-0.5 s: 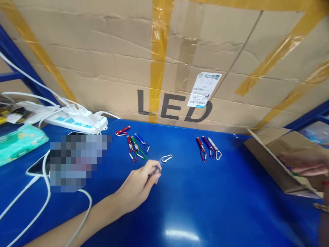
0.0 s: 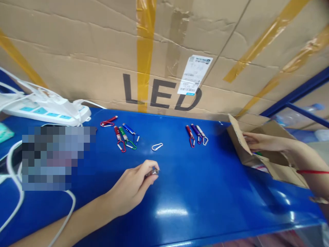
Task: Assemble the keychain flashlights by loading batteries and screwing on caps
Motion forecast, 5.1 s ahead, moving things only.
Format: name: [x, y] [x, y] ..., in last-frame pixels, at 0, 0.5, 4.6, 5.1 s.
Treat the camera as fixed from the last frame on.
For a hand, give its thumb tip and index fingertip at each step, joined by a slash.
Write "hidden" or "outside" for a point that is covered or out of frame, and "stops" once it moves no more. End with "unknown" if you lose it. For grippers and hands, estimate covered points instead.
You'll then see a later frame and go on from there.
left hand: [152, 172]/[157, 172] [152, 166]/[153, 164] [154, 169]/[156, 170] [154, 173]/[158, 173]
right hand: [246, 149]/[235, 140] [245, 156]/[242, 153] unknown

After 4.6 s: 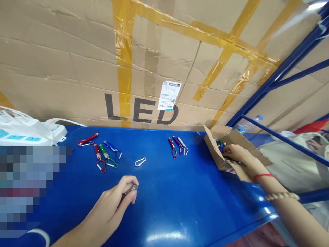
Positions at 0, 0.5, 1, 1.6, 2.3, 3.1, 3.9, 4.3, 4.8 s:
small metal flashlight body: [131, 189] [134, 192] [133, 193] [133, 190] [131, 183] [138, 190] [141, 197] [141, 191] [142, 197]
small metal flashlight end cap: hidden hidden [200, 165] [211, 161] [144, 184] [145, 188] [145, 197] [146, 189] [145, 195]
left hand: [134, 186]/[137, 187] [135, 191]/[139, 190] [134, 193]/[139, 192] [133, 191]/[139, 190] [131, 186]/[135, 184] [139, 188]/[143, 191] [141, 194]/[140, 201] [141, 191]/[145, 191] [137, 195]/[144, 197]

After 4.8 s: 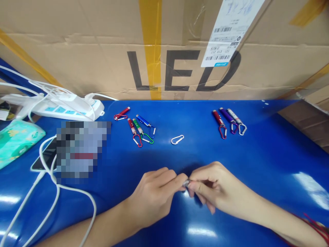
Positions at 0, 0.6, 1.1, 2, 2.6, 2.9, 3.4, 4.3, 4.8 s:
small metal flashlight body: [185, 184] [186, 183] [178, 172] [175, 177] [161, 150] [160, 150] [158, 150] [167, 165] [168, 172]
small metal flashlight end cap: [189, 182] [188, 177] [187, 173] [180, 176] [163, 150] [166, 150] [168, 147] [176, 164] [174, 171]
left hand: [179, 181]/[187, 183] [184, 182]/[192, 178] [178, 171]/[187, 174] [173, 173]/[172, 185] [159, 149]/[160, 155] [164, 152]/[170, 147] [161, 151]/[168, 149] [168, 165]/[174, 168] [165, 170]/[168, 180]
right hand: [181, 186]/[195, 200] [188, 178]/[193, 203] [189, 180]/[191, 173] [180, 176]/[185, 191] [160, 151]/[169, 157] [164, 149]/[180, 160] [166, 154]/[173, 151] [182, 159]/[188, 167] [176, 166]/[181, 179]

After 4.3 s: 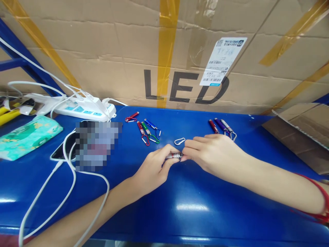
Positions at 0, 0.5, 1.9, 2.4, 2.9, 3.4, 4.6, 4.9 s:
small metal flashlight body: [174, 156] [175, 161] [168, 152] stops
small metal flashlight end cap: [181, 156] [180, 160] hidden hidden [170, 147] hidden [172, 151] [172, 150]
left hand: [175, 156]/[180, 158] [173, 160]/[175, 167] [166, 152]/[168, 157] [166, 150]/[167, 153] [167, 149]/[168, 153] [168, 152]/[171, 154] [169, 151]/[172, 158] [167, 150]/[171, 157]
right hand: [186, 151]/[191, 158] [182, 155]/[185, 168] [175, 149]/[176, 156] [176, 147]/[178, 157] [164, 149]/[176, 158] [171, 150]/[177, 159] [172, 149]/[180, 151] [174, 145]/[178, 155]

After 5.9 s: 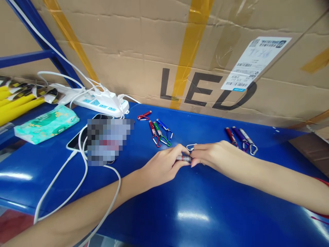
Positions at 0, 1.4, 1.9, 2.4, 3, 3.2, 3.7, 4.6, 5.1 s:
small metal flashlight body: [184, 158] [198, 125] [222, 109] [223, 106] [227, 98] [232, 101] hidden hidden hidden
small metal flashlight end cap: [190, 159] hidden hidden hidden hidden hidden hidden hidden [219, 182]
left hand: [185, 160]/[188, 158] [200, 124]/[197, 126] [230, 112]/[223, 109] [231, 108]/[224, 105] [236, 100]/[228, 98] [239, 105]/[231, 102] [221, 116]/[219, 110] [208, 115]/[208, 108] [209, 114]/[208, 105]
right hand: [190, 158]/[196, 166] [141, 200]/[132, 184] outside unknown

